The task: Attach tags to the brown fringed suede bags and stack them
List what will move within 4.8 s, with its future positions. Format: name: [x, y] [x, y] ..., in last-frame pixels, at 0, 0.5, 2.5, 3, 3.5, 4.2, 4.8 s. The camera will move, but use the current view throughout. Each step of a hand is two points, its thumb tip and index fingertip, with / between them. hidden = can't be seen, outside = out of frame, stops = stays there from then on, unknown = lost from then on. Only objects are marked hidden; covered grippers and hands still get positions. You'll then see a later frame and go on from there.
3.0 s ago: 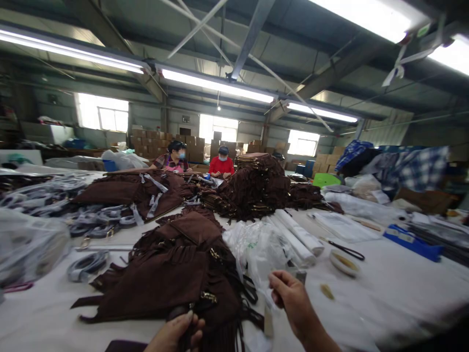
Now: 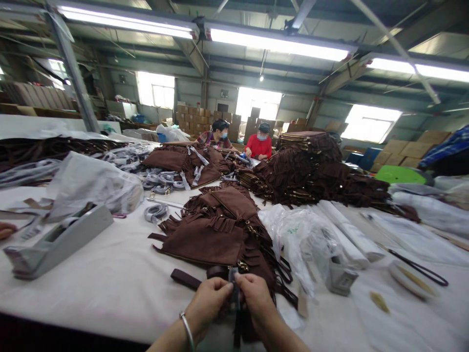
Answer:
translucent plastic sleeve: [235, 291] [230, 289] hidden hidden [230, 290] [226, 290] [227, 285]
right hand: [235, 273]/[237, 288] [245, 276]/[239, 268] [355, 268]/[356, 272] unknown

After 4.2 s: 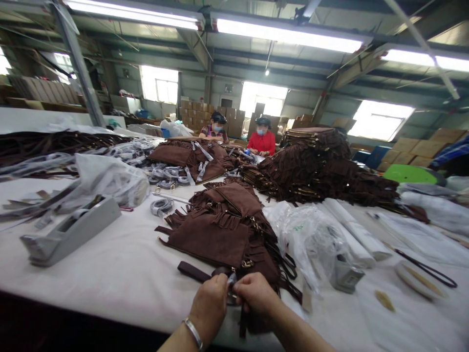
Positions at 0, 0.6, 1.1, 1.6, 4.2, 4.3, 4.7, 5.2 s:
brown fringed suede bag: [216, 242] [216, 242] [216, 242] [216, 242] [216, 242] [216, 242] [216, 241] [207, 250]
translucent plastic sleeve: [232, 283] [232, 278] [232, 276] [233, 280] [231, 297] [231, 297] hidden hidden
right hand: [236, 290]/[236, 298] [238, 278]/[236, 288] [232, 285]/[234, 291] [229, 282]/[232, 291] [335, 280]/[349, 266] [328, 283]/[336, 267] [246, 255]/[241, 262] [235, 270]/[231, 261]

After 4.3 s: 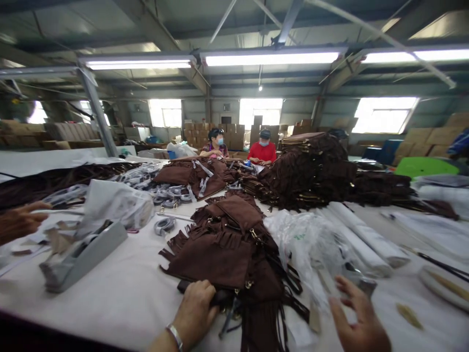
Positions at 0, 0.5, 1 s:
brown fringed suede bag: [218, 263] [212, 257] [201, 267]
left hand: [214, 306]/[215, 304] [211, 280]/[210, 283] [197, 289]/[204, 312]
right hand: [329, 295]/[339, 277] [241, 270]/[238, 278] [225, 285]/[223, 277]

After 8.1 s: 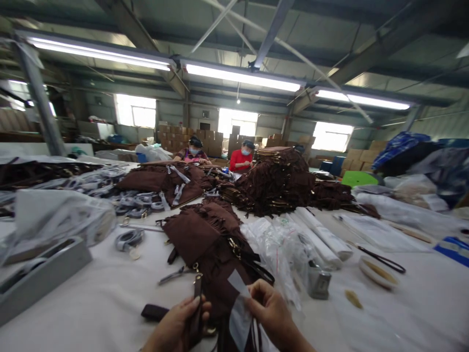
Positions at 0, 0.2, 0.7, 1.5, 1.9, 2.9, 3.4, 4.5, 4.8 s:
brown wrist strap with gold clasp: [196, 308] [191, 314] [189, 315] [191, 296] [188, 296] [189, 299] [194, 306] [198, 301] [200, 309]
translucent plastic sleeve: [240, 311] [219, 325] [202, 316] [205, 349] [202, 349] [198, 343] [198, 331] [202, 314] [203, 315]
left hand: [204, 301]/[202, 299] [199, 301]/[200, 303] [195, 304]/[197, 310] [194, 287]/[195, 278] [194, 287]/[193, 281] [197, 304]/[197, 297] [195, 281]/[189, 293] [186, 282]/[194, 272] [182, 285]/[192, 280]
right hand: [245, 299]/[254, 305] [229, 311]/[228, 316] [206, 324]/[206, 325] [198, 325]/[200, 332] [197, 325]/[194, 329] [194, 318]/[193, 314] [193, 308]/[193, 317] [195, 296]/[199, 300] [193, 284]/[190, 289]

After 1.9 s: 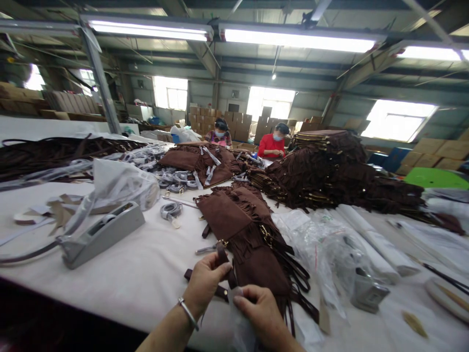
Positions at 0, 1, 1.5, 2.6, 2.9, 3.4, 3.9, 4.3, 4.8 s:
brown wrist strap with gold clasp: [228, 271] [228, 274] [230, 280] [233, 276] [235, 283] [222, 289] [229, 289] [228, 286] [216, 286]
translucent plastic sleeve: [240, 321] [237, 315] [235, 303] [238, 289] [239, 290] [223, 292] [230, 292] [229, 289] [215, 290]
left hand: [234, 265]/[231, 258] [236, 280]/[234, 273] [232, 258]/[225, 267] [221, 256]/[228, 248] [218, 259]/[227, 256] [216, 260]/[222, 257] [217, 261]/[224, 258] [219, 259]/[221, 260] [218, 256]/[223, 256]
right hand: [235, 299]/[232, 301] [233, 292]/[230, 287] [231, 282]/[230, 289] [231, 272]/[235, 275] [229, 260]/[225, 263] [229, 253]/[229, 266] [227, 265]/[232, 274] [225, 259]/[229, 267] [226, 272]/[225, 271]

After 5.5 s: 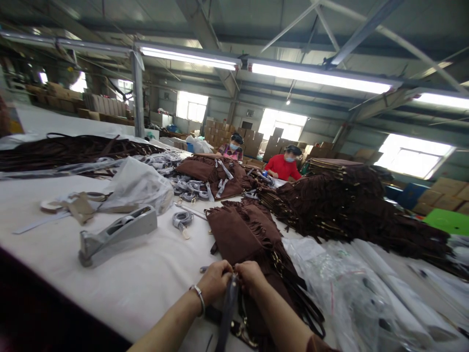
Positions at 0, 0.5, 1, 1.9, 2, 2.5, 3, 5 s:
brown wrist strap with gold clasp: [229, 307] [222, 308] [222, 311] [221, 301] [222, 303] [221, 308] [228, 299] hidden
translucent plastic sleeve: [228, 311] [220, 314] [220, 318] [222, 296] [222, 301] [226, 295] [230, 290] hidden
left hand: [229, 274]/[233, 278] [230, 267]/[234, 269] [237, 289]/[235, 296] [230, 299]/[228, 307] [227, 304]/[229, 310] unknown
right hand: [233, 266]/[236, 270] [234, 268]/[234, 274] [237, 263]/[238, 270] [226, 297]/[227, 296] [226, 299]/[224, 297] [228, 301]/[229, 301] [230, 302]/[229, 297] outside

